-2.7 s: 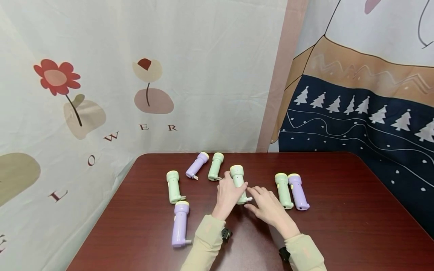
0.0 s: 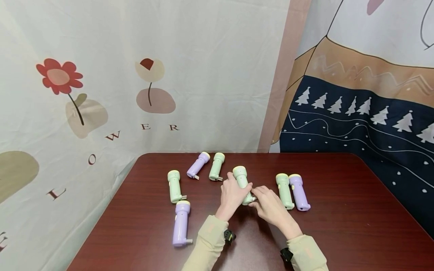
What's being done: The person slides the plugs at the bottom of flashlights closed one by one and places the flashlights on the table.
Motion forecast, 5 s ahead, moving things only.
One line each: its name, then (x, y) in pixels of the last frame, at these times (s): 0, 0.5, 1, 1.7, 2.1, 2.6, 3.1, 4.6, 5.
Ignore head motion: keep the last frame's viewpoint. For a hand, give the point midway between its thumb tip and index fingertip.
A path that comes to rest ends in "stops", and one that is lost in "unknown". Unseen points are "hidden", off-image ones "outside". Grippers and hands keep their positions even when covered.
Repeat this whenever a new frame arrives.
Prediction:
light green flashlight: (243, 185) (243, 185) (244, 185) (245, 185) (245, 185) (245, 185) (245, 186) (261, 196) (269, 194)
left hand: (237, 181) (238, 182) (239, 182) (239, 182) (239, 182) (239, 181) (240, 182) (253, 188) (262, 187)
right hand: (244, 199) (244, 199) (245, 200) (245, 200) (244, 200) (244, 200) (244, 201) (274, 200) (276, 201)

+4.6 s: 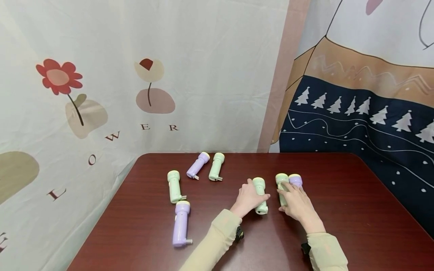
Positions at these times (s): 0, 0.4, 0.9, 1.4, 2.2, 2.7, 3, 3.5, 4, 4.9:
light green flashlight: (260, 196) (269, 194) (270, 193) stops
left hand: (253, 188) (262, 187) (265, 186) (267, 187) (265, 187) (260, 187) (245, 186) (204, 189) (178, 208) (176, 222)

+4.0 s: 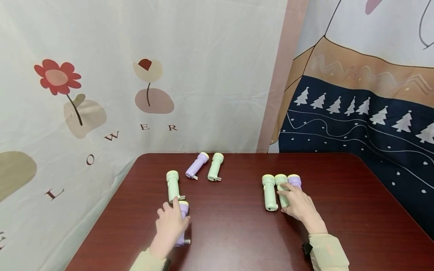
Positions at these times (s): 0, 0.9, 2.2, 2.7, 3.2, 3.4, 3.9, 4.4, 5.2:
purple flashlight: (182, 224) (180, 224) (190, 210) (197, 203) (208, 196) (212, 195) (220, 191) (227, 190) (234, 188)
left hand: (176, 208) (174, 222) (183, 208) (192, 201) (203, 195) (207, 193) (216, 189) (223, 187) (229, 185)
right hand: (274, 202) (274, 202) (273, 199) (270, 199) (263, 199) (261, 198) (253, 199) (244, 200) (236, 201)

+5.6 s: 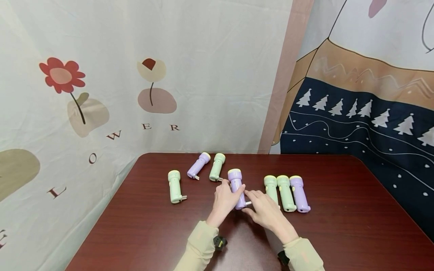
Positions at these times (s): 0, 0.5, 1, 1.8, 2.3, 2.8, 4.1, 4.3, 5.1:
right hand: (238, 202) (240, 202) (241, 202) (241, 204) (240, 204) (240, 204) (239, 207) (238, 208) (250, 201)

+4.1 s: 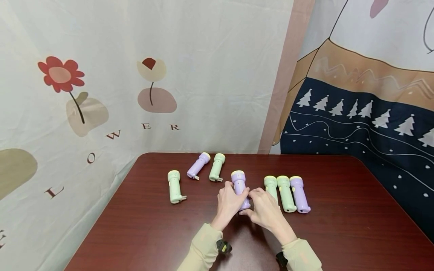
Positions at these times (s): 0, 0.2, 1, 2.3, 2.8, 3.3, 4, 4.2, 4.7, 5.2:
purple flashlight: (241, 190) (240, 191) (245, 190) (257, 194) (259, 194) stops
left hand: (235, 189) (235, 189) (240, 189) (252, 189) (253, 190) (248, 186) (214, 165) stops
right hand: (239, 207) (238, 208) (250, 202) (262, 209) stops

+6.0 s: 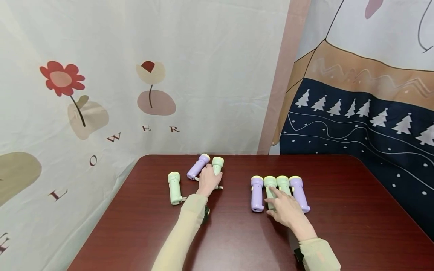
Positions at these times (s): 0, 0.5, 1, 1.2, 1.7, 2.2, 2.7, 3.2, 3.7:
light green flashlight: (216, 172) (221, 176) (229, 178) (232, 178) (236, 179) stops
left hand: (211, 171) (217, 173) (224, 176) (227, 176) (231, 177) stops
right hand: (261, 207) (257, 202) (241, 193) stops

